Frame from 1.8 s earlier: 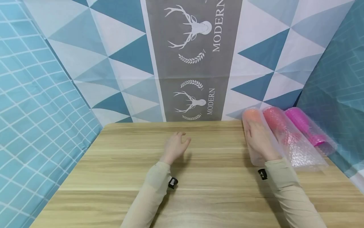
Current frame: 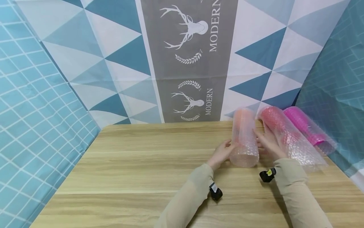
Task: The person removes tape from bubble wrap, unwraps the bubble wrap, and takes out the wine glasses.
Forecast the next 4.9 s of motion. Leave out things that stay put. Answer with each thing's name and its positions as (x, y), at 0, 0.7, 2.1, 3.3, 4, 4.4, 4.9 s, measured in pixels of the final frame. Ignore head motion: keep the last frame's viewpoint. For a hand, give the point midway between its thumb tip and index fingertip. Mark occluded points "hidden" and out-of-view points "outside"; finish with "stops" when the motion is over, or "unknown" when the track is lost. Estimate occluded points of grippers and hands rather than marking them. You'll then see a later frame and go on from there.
orange plastic wine glass: (243, 125) (238, 129) (209, 144) (201, 153) stops
clear bubble wrap sheet: (245, 139) (238, 142) (212, 164) (204, 178) stops
left hand: (234, 142) (227, 148) (198, 154) (190, 169) (185, 165) (189, 143) (198, 139)
right hand: (258, 124) (239, 138) (215, 152) (207, 160) (206, 153) stops

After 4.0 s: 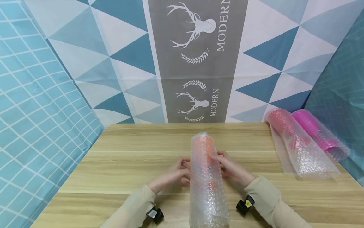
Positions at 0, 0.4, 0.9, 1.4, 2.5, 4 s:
left hand: (189, 168) (193, 145) (203, 141) (200, 142) (197, 141) (182, 137)
right hand: (210, 156) (209, 155) (209, 154) (209, 154) (208, 155) (205, 148)

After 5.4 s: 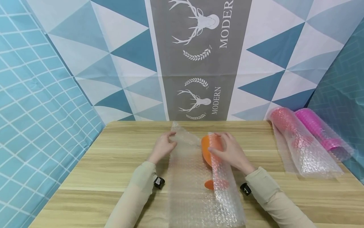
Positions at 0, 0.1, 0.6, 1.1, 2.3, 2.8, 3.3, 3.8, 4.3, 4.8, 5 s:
left hand: (172, 138) (171, 138) (169, 138) (168, 138) (167, 139) (166, 139) (165, 139) (164, 140) (163, 141) (160, 142) (160, 142)
right hand: (209, 141) (211, 141) (217, 141) (223, 140) (234, 140) (237, 139) (239, 139) (241, 140) (240, 142) (240, 148) (239, 153)

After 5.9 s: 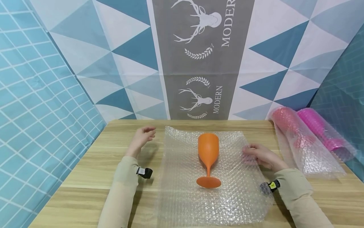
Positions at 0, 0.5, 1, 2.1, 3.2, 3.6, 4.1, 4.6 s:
orange plastic wine glass: (209, 155) (209, 155) (209, 155) (209, 155) (208, 155) (205, 149) (196, 139) (182, 128)
left hand: (152, 130) (157, 121) (175, 118) (203, 141) (202, 142) (198, 136) (187, 126) (171, 116)

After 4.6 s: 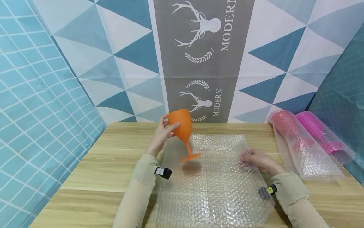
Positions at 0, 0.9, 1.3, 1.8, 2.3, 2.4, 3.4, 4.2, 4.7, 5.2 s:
orange plastic wine glass: (183, 130) (161, 119) (154, 116) (145, 116) (136, 116) (134, 115) (126, 118) stops
left hand: (171, 119) (148, 111) (140, 110) (132, 110) (124, 110) (123, 109) (117, 111) (118, 113) (116, 114) (115, 115)

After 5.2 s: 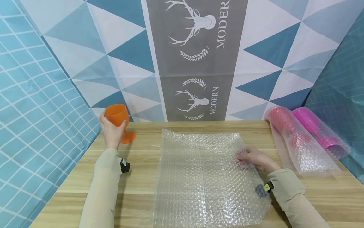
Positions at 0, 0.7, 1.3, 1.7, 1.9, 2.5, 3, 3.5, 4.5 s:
left hand: (110, 115) (110, 115) (108, 113) (119, 113) (129, 112) (161, 117) (177, 125) (180, 127) (187, 132)
right hand: (235, 158) (235, 158) (238, 151) (243, 148) (249, 144) (270, 136) (286, 123) (294, 127) unknown

